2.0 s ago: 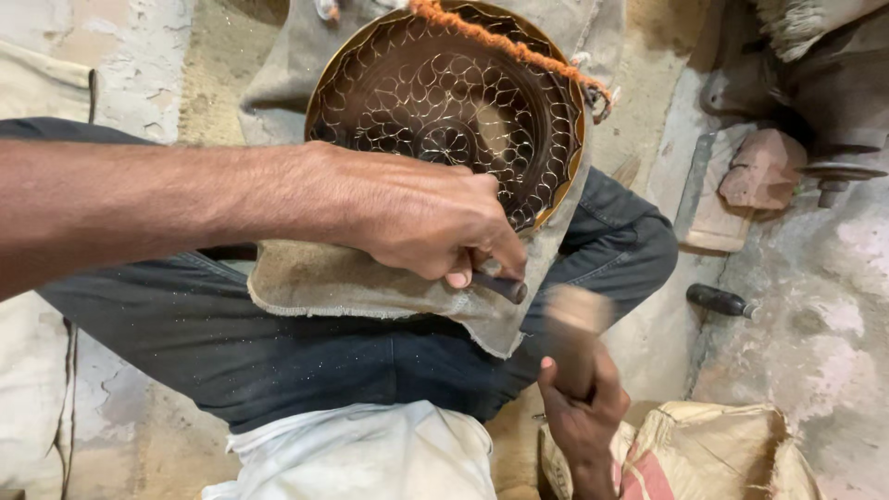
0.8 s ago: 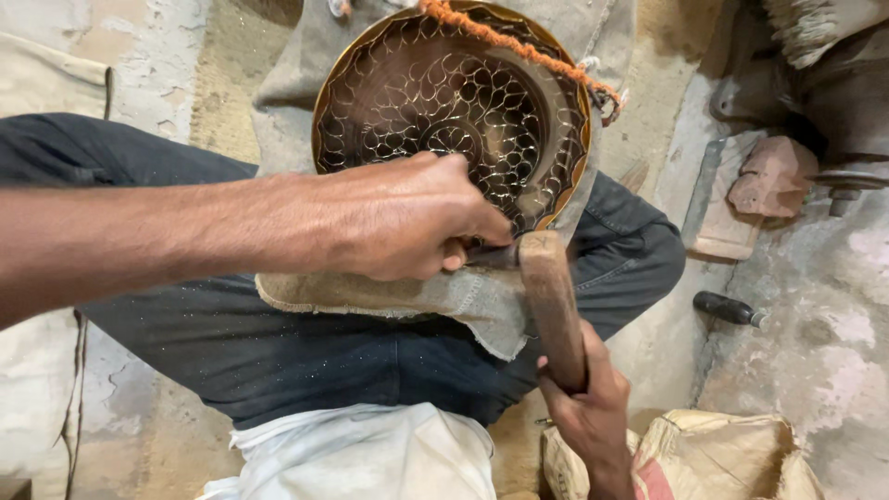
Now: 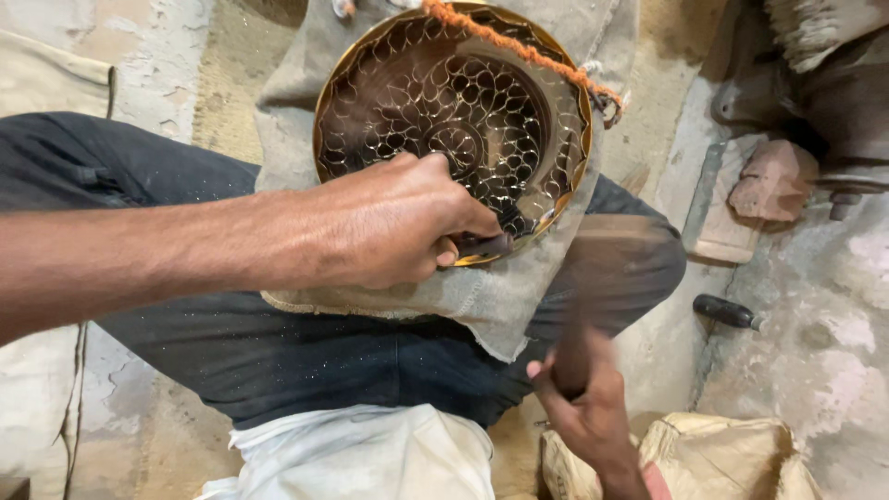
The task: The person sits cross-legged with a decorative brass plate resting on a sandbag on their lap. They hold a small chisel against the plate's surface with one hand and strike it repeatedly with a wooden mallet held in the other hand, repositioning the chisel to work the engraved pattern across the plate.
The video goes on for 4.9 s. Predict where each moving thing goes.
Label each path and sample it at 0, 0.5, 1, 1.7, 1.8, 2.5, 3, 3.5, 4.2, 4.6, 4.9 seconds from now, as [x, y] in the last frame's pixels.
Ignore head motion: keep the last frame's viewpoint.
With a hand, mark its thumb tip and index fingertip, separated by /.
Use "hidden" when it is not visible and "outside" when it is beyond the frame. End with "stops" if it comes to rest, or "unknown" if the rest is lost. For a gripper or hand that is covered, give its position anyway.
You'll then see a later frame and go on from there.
small metal chisel: [481, 246] [484, 251] [523, 267] [518, 274] [519, 272] [512, 269] [506, 255] [499, 236] [540, 249] [541, 257] [535, 263]
wooden mallet stick: [590, 306] [558, 328] [720, 325] [663, 327] [618, 326] [654, 315] [584, 294] [644, 279] [662, 281] [703, 303] [671, 306]
left hand: [443, 253]/[490, 239] [460, 254]/[499, 251] [499, 277]/[553, 269] [482, 271]/[526, 268] [485, 268]/[530, 265] [476, 265]/[520, 258] [472, 249]/[520, 240] [460, 241]/[504, 222] [516, 263]/[568, 244] [514, 268]/[540, 253] [507, 266]/[561, 255]
right hand: [534, 370]/[562, 339] [525, 385]/[565, 343] [605, 348]/[663, 315] [594, 343]/[626, 328] [581, 346]/[624, 330] [568, 337]/[589, 335] [563, 342]/[596, 311] [579, 325]/[613, 307] [607, 323]/[656, 291] [633, 313]/[671, 301] [640, 327]/[672, 300]

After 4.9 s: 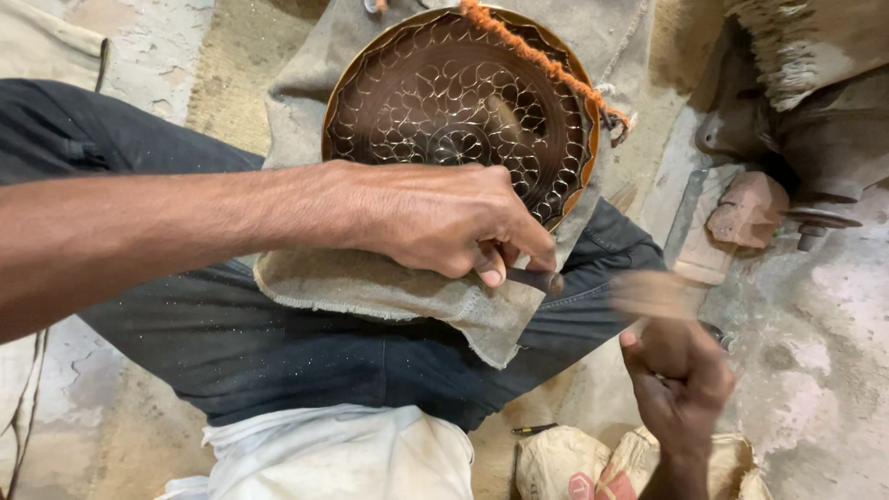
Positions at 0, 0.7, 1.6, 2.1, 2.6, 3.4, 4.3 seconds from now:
small metal chisel: [531, 279] [524, 275] [512, 257] [502, 252] [494, 241] [539, 262] [530, 267]
wooden mallet stick: [658, 325] [696, 320] [680, 291] [581, 287] [598, 280] [771, 312] [704, 309]
left hand: [502, 280]/[558, 272] [492, 276]/[547, 266] [474, 260]/[523, 247] [470, 251]/[512, 237] [464, 248]/[510, 227] [512, 272]/[566, 257] [497, 267]/[553, 250]
right hand: [627, 344]/[660, 319] [610, 331]/[653, 306] [590, 319]/[630, 299] [574, 326]/[601, 295] [573, 328]/[605, 299] [653, 321]/[723, 292] [621, 330]/[660, 316]

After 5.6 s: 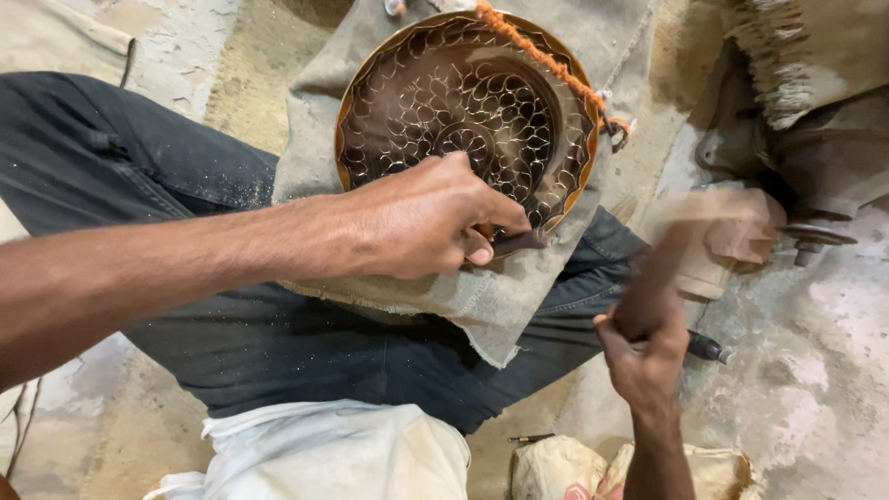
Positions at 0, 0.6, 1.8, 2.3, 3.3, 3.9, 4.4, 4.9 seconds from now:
small metal chisel: [515, 243] [522, 232] [538, 262] [531, 238] [515, 232] [565, 254] [558, 254] [555, 250]
wooden mallet stick: [660, 272] [619, 279] [628, 303] [649, 278] [719, 242] [685, 250] [684, 281] [755, 272]
left hand: [487, 250]/[525, 230] [495, 249]/[530, 223] [511, 267]/[556, 254] [502, 251]/[544, 224] [487, 248]/[521, 217] [537, 269]/[585, 253] [535, 261]/[577, 251] [525, 258]/[569, 242]
right hand: [602, 316]/[636, 285] [602, 336]/[621, 306] [632, 338]/[663, 312] [627, 322]/[659, 295] [626, 310]/[645, 287] [704, 279]/[738, 243] [712, 274]/[736, 260] [686, 281]/[726, 254]

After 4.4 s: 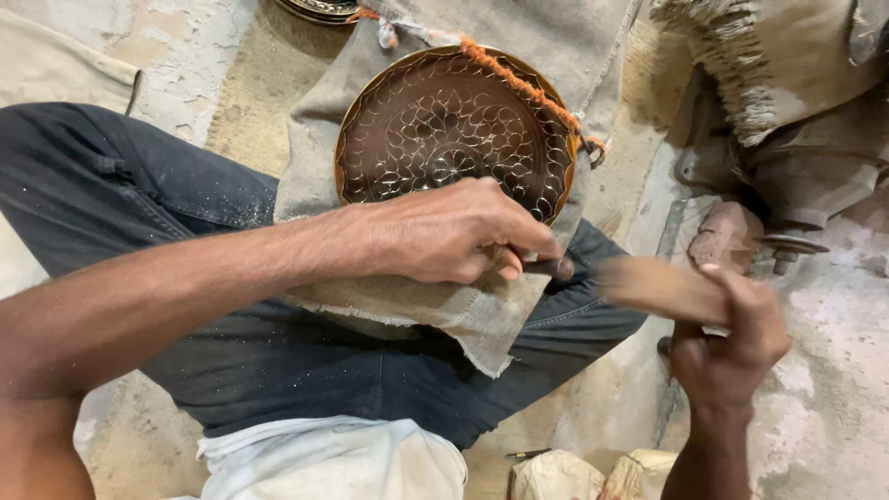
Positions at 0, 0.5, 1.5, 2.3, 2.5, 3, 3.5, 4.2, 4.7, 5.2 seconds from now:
small metal chisel: [545, 267] [542, 263] [520, 240] [317, 116] [333, 107] [430, 28] [372, 41] [507, 272] [503, 239] [498, 244]
wooden mallet stick: [667, 292] [731, 281] [617, 247] [688, 211] [697, 168] [690, 134] [688, 139] [609, 291] [586, 309] [655, 127]
engraved brass plate: [456, 156] [456, 156] [456, 156] [456, 156] [456, 156] [463, 176] [459, 165] [459, 165] [459, 165] [464, 157]
orange twisted cord: [514, 82] [514, 82] [514, 82] [514, 82] [514, 82] [528, 111] [495, 122] [482, 97] stops
left hand: [523, 274]/[562, 264] [513, 271]/[555, 255] [495, 252]/[532, 218] [322, 148]/[322, 97] [328, 137]/[333, 102] [407, 61]/[429, 15] [365, 70]/[379, 39] [483, 287]/[527, 271] [468, 245]/[508, 245] [464, 250]/[512, 236]
right hand: [693, 284]/[713, 270] [668, 292]/[704, 265] [663, 300]/[666, 260] [610, 272]/[645, 236] [597, 240]/[644, 186] [587, 221]/[618, 174] [587, 217]/[628, 164] [555, 339]/[589, 322] [510, 350]/[560, 337] [555, 212]/[631, 175]

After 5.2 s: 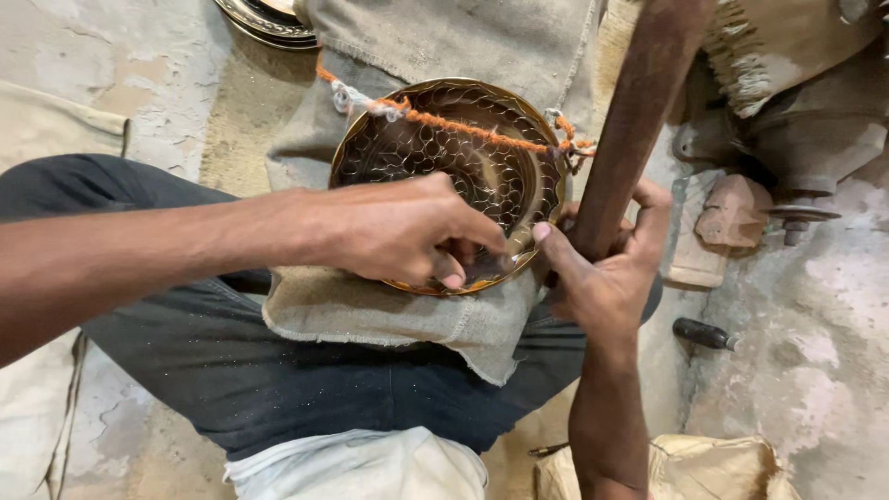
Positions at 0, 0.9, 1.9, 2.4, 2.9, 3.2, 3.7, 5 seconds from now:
small metal chisel: [486, 267] [504, 291] [489, 295] [490, 299] [487, 287] [486, 290] [482, 289] [460, 267]
wooden mallet stick: [633, 132] [615, 341] [597, 368] [607, 365] [620, 364] [619, 359] [544, 337] [537, 314]
left hand: [453, 277]/[501, 256] [477, 305]/[523, 291] [462, 300]/[499, 293] [467, 296]/[501, 295] [465, 292]/[498, 278] [458, 289]/[495, 283] [451, 286]/[485, 276] [434, 267]/[475, 253]
right hand: [542, 226]/[616, 181] [564, 371]/[606, 340] [550, 379]/[571, 375] [549, 370]/[576, 361] [546, 378]/[584, 363] [542, 374]/[579, 347] [532, 372]/[560, 356] [535, 372]/[562, 326]

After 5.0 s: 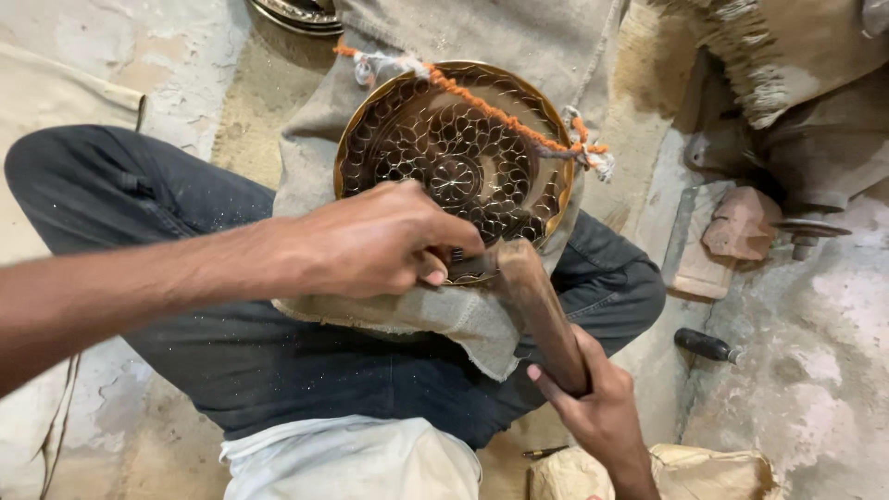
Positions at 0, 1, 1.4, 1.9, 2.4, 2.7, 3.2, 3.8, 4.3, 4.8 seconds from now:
small metal chisel: [469, 264] [484, 238] [483, 239] [482, 227] [485, 227] [487, 226] [488, 230] [479, 226] stops
wooden mallet stick: [542, 317] [566, 249] [537, 251] [591, 236] [555, 246] [593, 256] [605, 255] [614, 244] [567, 263] [549, 268]
left hand: [443, 262]/[486, 251] [463, 263]/[497, 220] [470, 257]/[495, 216] [472, 253]/[490, 206] [470, 251]/[489, 213] [468, 250]/[493, 209] [470, 251]/[497, 209] [463, 250]/[486, 203] [461, 249]/[484, 208] [462, 248]/[492, 203]
right hand: [537, 375]/[566, 330] [571, 336]/[576, 304] [567, 345]/[575, 311] [576, 333]/[582, 305] [577, 343]/[591, 323] [585, 337]/[584, 313] [578, 345]/[582, 317] [575, 339]/[577, 317] [563, 349]/[567, 325] [556, 351]/[568, 329]

